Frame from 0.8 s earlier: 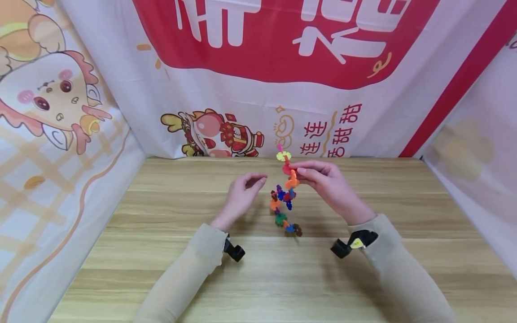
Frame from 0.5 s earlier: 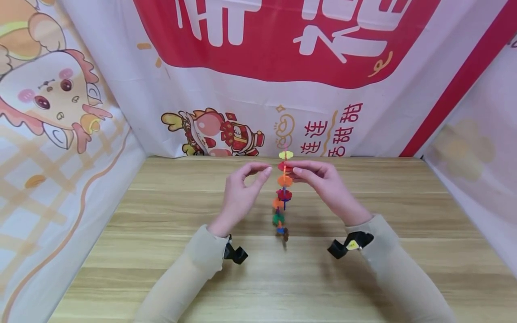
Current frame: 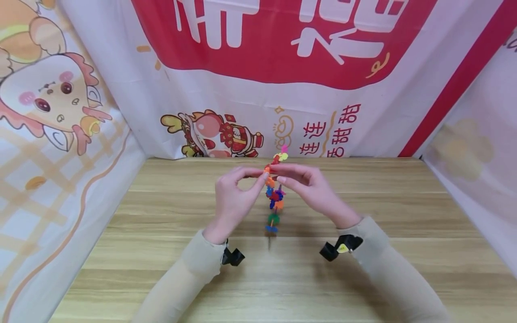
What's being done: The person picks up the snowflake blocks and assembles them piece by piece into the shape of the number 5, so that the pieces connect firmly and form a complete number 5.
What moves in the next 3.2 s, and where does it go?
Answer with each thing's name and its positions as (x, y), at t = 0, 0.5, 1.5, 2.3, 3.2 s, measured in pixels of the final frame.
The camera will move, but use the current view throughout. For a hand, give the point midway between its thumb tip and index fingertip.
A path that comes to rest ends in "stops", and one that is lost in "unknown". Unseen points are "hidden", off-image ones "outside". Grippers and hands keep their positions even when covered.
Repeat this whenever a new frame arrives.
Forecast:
left hand: (263, 172) (252, 170) (248, 162) (254, 158) (256, 168)
right hand: (270, 173) (271, 179) (287, 202) (293, 207) (290, 208)

